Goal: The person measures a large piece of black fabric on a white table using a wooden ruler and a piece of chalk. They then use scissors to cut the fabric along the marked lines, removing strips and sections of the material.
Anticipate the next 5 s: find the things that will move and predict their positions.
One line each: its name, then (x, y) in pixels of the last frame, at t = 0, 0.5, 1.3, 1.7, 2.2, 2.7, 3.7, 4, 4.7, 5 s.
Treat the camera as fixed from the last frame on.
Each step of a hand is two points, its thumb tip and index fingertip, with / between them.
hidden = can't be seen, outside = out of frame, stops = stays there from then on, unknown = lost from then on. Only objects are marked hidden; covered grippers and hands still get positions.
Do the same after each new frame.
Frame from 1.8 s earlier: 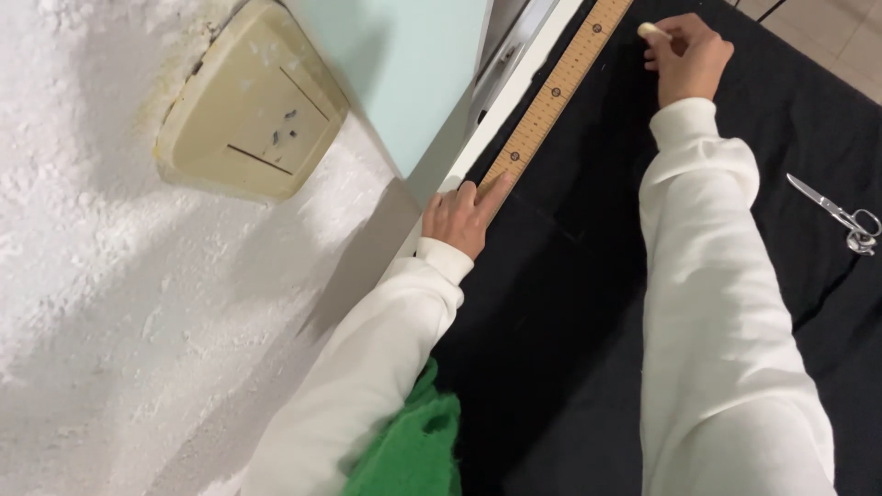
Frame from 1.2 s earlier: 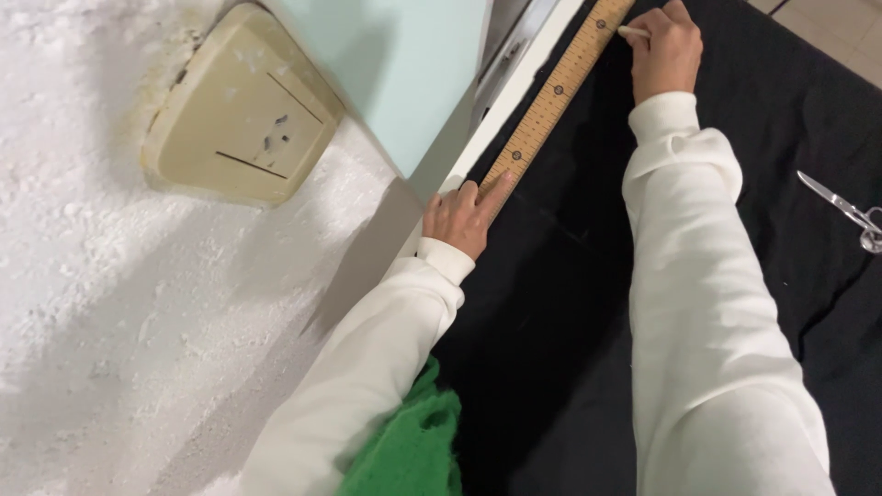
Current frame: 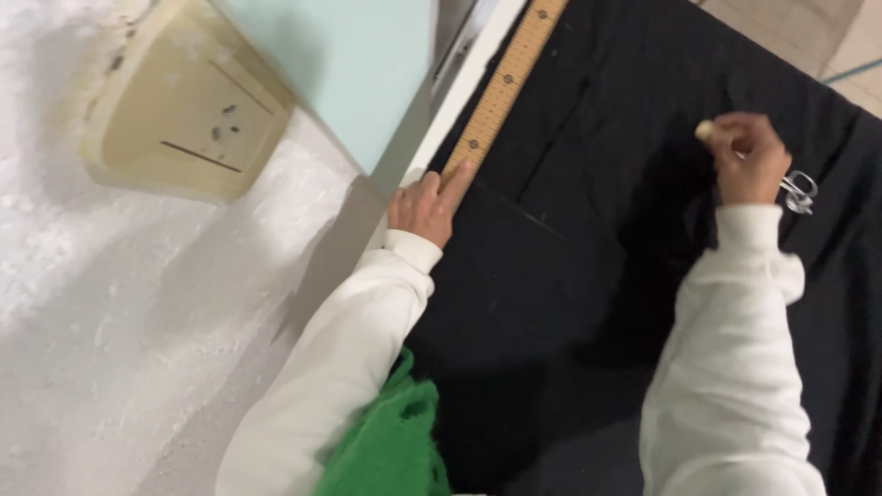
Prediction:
long wooden ruler: (496, 102) (495, 130) (499, 124) (511, 144) outside outside outside stops
small cream chalk piece: (707, 131) (695, 202) (695, 202) (695, 202) (695, 202) (695, 202) (695, 202) (695, 202) hidden hidden
silver metal scissors: (788, 187) (770, 175) (819, 346) outside outside outside outside outside outside outside
large black fabric: (620, 262) (620, 262) (620, 262) (620, 262) (620, 262) (620, 262) (740, 479) (732, 481) (684, 474) outside
left hand: (435, 195)/(467, 162) (438, 200)/(462, 166) (434, 211)/(417, 176) (424, 221)/(403, 171) (572, 379)/(569, 362) outside (458, 477)/(466, 441) outside/(472, 473) outside/(336, 482) outside
right hand: (717, 128)/(724, 122) (767, 196)/(774, 172) (783, 323)/(778, 323) outside outside outside outside outside outside outside

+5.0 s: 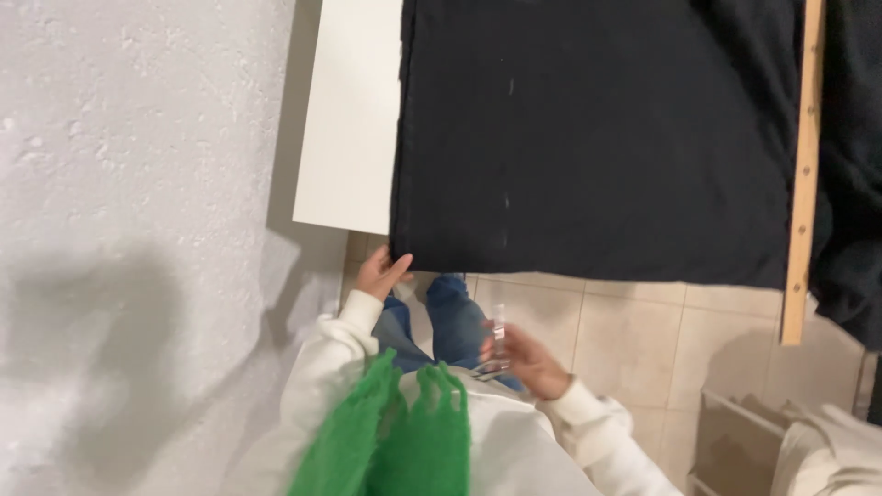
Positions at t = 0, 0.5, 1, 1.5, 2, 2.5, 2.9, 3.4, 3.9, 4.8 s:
silver metal scissors: (499, 342) (442, 321) (440, 314) (441, 318) (438, 318) (444, 338) (443, 328) (438, 301) (441, 295) (446, 277)
large black fabric: (620, 138) (607, 169) (608, 172) (607, 173) (601, 176) (599, 172) (601, 172) (605, 170) (610, 168) (614, 166)
left hand: (404, 256)/(399, 248) (430, 277)/(427, 281) (429, 279)/(429, 282) (430, 281)/(434, 281) (430, 278)/(413, 264) (423, 273)/(425, 273) (424, 276)/(427, 277) (426, 276)/(428, 278) (429, 282)/(430, 281) (429, 289)/(428, 286)
right hand: (506, 361)/(489, 323) (425, 334)/(428, 334) (421, 335)/(436, 340) (421, 335)/(433, 341) (417, 337)/(434, 344) (429, 354)/(436, 358) (429, 345)/(435, 353) (419, 320)/(431, 327) (422, 311)/(425, 314) (431, 285)/(431, 298)

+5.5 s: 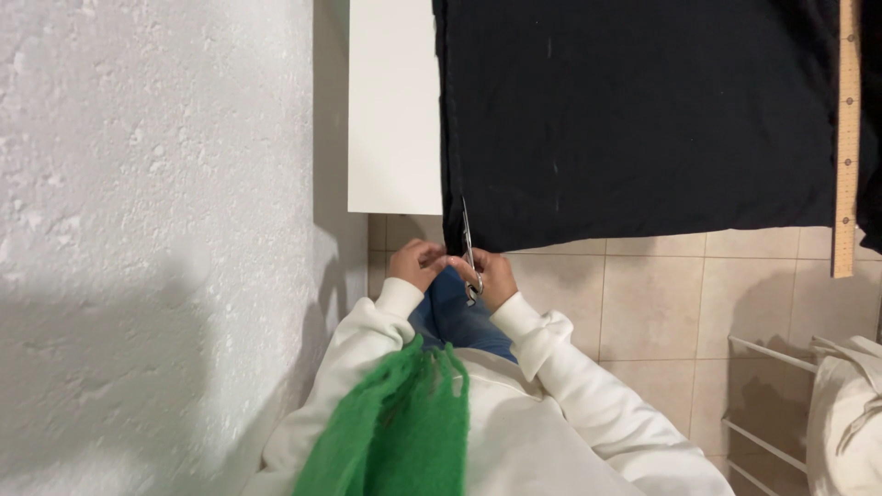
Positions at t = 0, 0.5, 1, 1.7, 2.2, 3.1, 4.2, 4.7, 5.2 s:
silver metal scissors: (470, 249) (470, 249) (469, 239) (476, 205) (478, 191) (473, 176) (470, 155) (470, 146) (468, 144)
large black fabric: (648, 120) (654, 111) (658, 107) (665, 93) (670, 84) (679, 63) (675, 37) stops
left hand: (449, 257)/(443, 250) (460, 207)/(448, 205) (456, 213)/(449, 211) (455, 216)/(450, 210) (455, 215)/(449, 211) (443, 234)/(436, 228) (443, 261)/(437, 257) (441, 269)/(435, 264) (435, 209)/(428, 216)
right hand: (451, 260)/(459, 272) (450, 262)/(460, 273) (450, 254)/(461, 266) (463, 211)/(464, 232) (463, 197)/(468, 222) (458, 185)/(462, 208) (454, 167)/(465, 194) (455, 151)/(464, 180) (449, 152)/(460, 177)

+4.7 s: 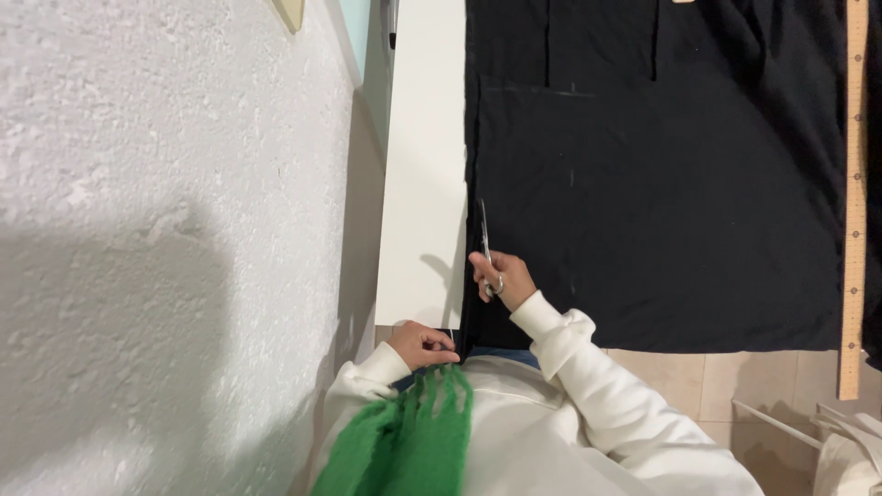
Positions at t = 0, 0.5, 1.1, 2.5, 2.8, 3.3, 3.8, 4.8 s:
silver metal scissors: (487, 249) (484, 247) (476, 243) (484, 201) (483, 200) (500, 207) (595, 306) (514, 370)
large black fabric: (667, 175) (667, 177) (672, 179) (681, 166) (681, 164) (681, 188) (681, 188) (676, 222)
thin black fabric strip: hidden hidden hidden hidden hidden (450, 263) (454, 239) (465, 191)
left hand: (455, 360)/(450, 353) (452, 304)/(445, 308) (464, 216)/(460, 217) (462, 229)/(460, 228) (463, 229)/(460, 228) (443, 218)/(442, 219) (459, 244)/(447, 213) (488, 289)/(484, 291)
right hand: (473, 255)/(479, 278) (467, 254)/(476, 275) (461, 250)/(465, 270) (471, 207)/(477, 233) (469, 206)/(477, 231) (488, 208)/(487, 227) (576, 309)/(568, 326) (500, 380)/(506, 389)

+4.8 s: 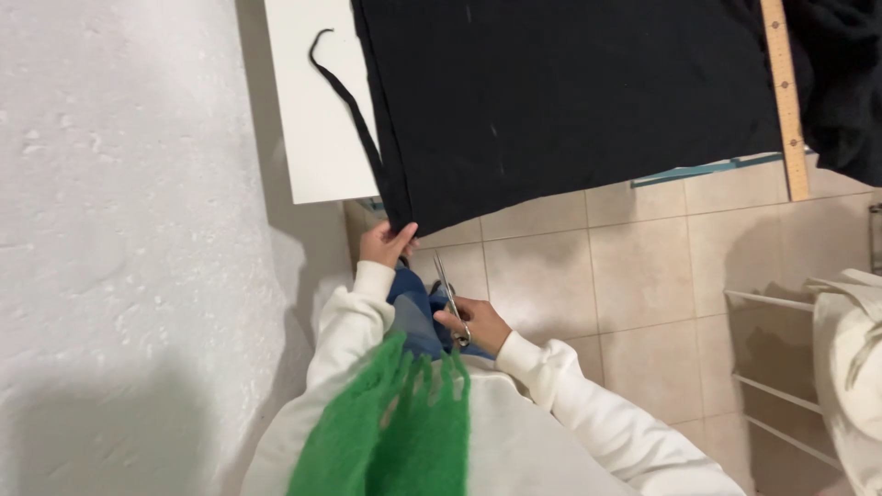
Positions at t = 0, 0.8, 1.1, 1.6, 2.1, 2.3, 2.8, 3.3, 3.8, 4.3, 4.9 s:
silver metal scissors: (452, 300) (440, 266) (440, 256) (441, 240) (440, 232) (440, 228) (434, 208) (432, 201) (431, 195) (425, 190) (427, 184)
large black fabric: (586, 96) (590, 85) (599, 89) (600, 88) (599, 85) (598, 83) (600, 78) (601, 77) (603, 83) (592, 78) (588, 81)
thin black fabric strip: (358, 121) (368, 130) (372, 130) (380, 133) (386, 137) (385, 135) (381, 137) (382, 138) (380, 145) (369, 155) (374, 165)
left hand: (412, 224)/(411, 227) (421, 232)/(424, 231) (425, 234)/(427, 234) (426, 237)/(426, 235) (426, 238)/(426, 237) (425, 240)/(424, 240) (424, 244)/(420, 244) (423, 245)/(418, 244) (419, 250)/(417, 249) (419, 254)/(415, 258) (419, 263)/(415, 265)
right hand: (437, 313)/(449, 321) (423, 286)/(443, 290) (423, 276)/(441, 282) (423, 254)/(435, 264) (421, 238)/(433, 251) (422, 233)/(433, 250) (416, 213)/(428, 237) (415, 207)/(431, 234) (411, 194)/(430, 226) (401, 195)/(423, 218) (402, 189)/(425, 210)

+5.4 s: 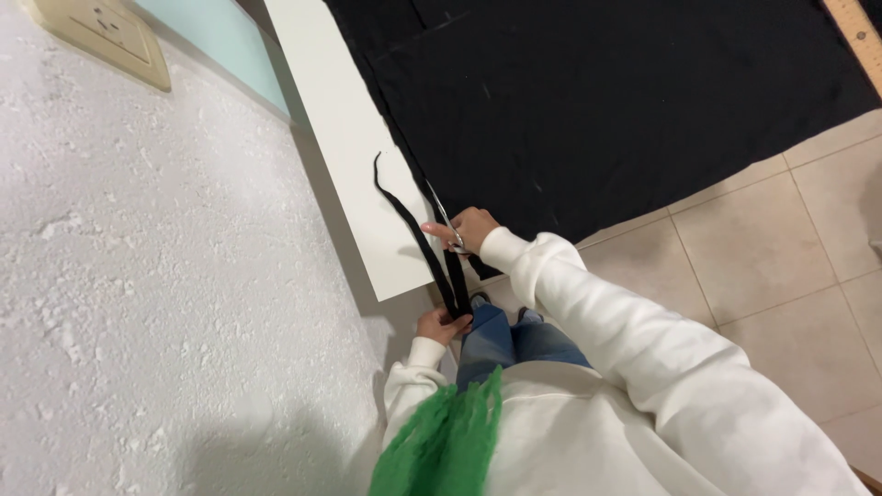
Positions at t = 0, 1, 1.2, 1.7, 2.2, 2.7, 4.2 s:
silver metal scissors: (448, 222) (439, 209) (429, 207) (426, 207) (427, 204) (423, 192) (411, 153)
large black fabric: (599, 110) (623, 86) (604, 84) (580, 59) (587, 72) (575, 76) (583, 52)
thin black fabric strip: (416, 230) (408, 234) (400, 235) (399, 213) (404, 217) (406, 226) (413, 233)
left hand: (468, 316)/(464, 315) (432, 301)/(422, 295) (401, 213)/(387, 204) (408, 200)/(403, 197) (415, 204)/(409, 197) (417, 214)/(409, 209) (421, 230)/(411, 230)
right hand: (422, 226)/(452, 248) (416, 218)/(440, 235) (410, 216)/(432, 239) (407, 220)/(432, 243) (405, 210)/(423, 225) (401, 201)/(428, 224) (386, 162)/(418, 187)

